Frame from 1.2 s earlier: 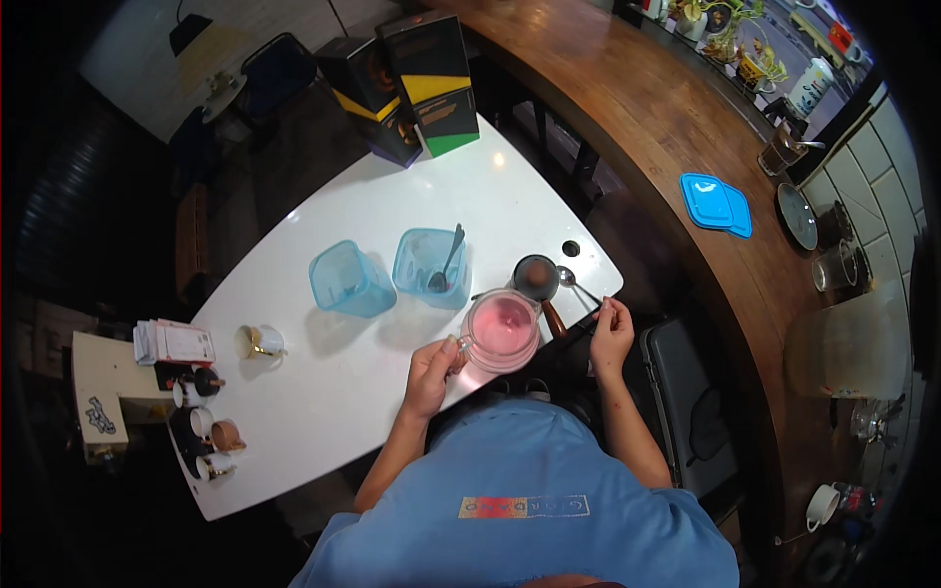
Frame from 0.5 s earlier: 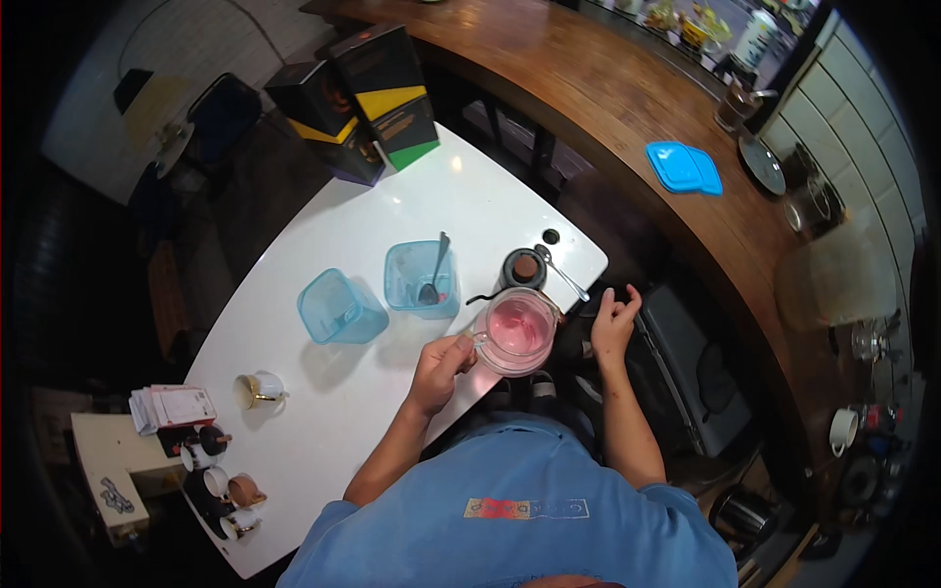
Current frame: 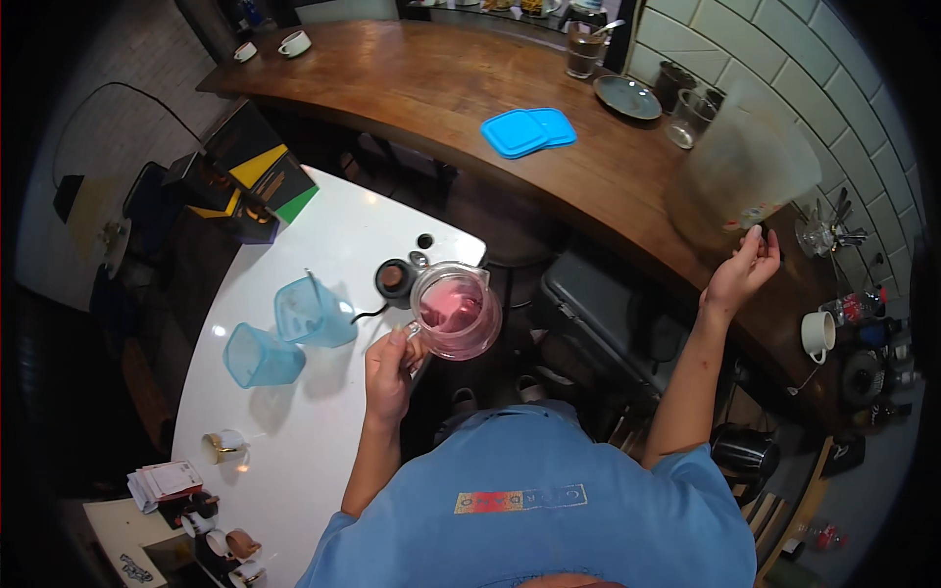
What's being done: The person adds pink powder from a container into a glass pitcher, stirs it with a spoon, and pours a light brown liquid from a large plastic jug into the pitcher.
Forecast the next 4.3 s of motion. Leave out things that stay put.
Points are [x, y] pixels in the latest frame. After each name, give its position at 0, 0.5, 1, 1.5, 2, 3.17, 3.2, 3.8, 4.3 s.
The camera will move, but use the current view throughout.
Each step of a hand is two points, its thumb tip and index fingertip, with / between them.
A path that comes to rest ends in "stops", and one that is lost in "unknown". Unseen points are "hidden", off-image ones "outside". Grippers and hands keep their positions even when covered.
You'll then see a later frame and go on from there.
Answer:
glass pitcher with pink liquid: [454, 310] [543, 309] [501, 329] [482, 321] [462, 312] [484, 287] [486, 284] [509, 280] [511, 279]
large translucent plastic jug: [738, 173] [728, 158] [720, 155] [720, 147] [666, 127] [627, 110] [625, 109] [611, 137] [604, 143]
left hand: [393, 325]/[404, 360] [488, 325]/[492, 365] [444, 356]/[459, 393] unknown
right hand: [756, 226]/[768, 228] [822, 158]/[789, 129] [800, 138]/[771, 115] [797, 128]/[773, 99] [747, 89]/[705, 54] [700, 68]/[647, 36] [702, 68]/[650, 38] [681, 83]/[628, 43] [678, 85]/[633, 47]

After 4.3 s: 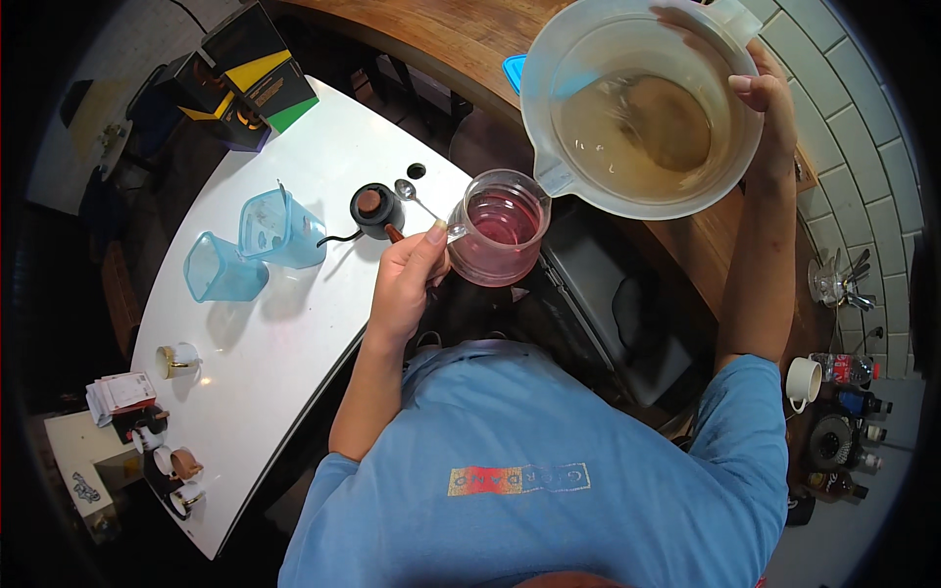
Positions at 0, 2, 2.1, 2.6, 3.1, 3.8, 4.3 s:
large translucent plastic jug: [641, 109] [617, 120] stops
right hand: [745, 71]/[701, 20] [715, 74]/[669, 16] [717, 75]/[673, 19] [715, 75]/[673, 17] [721, 71]/[688, 21] stops

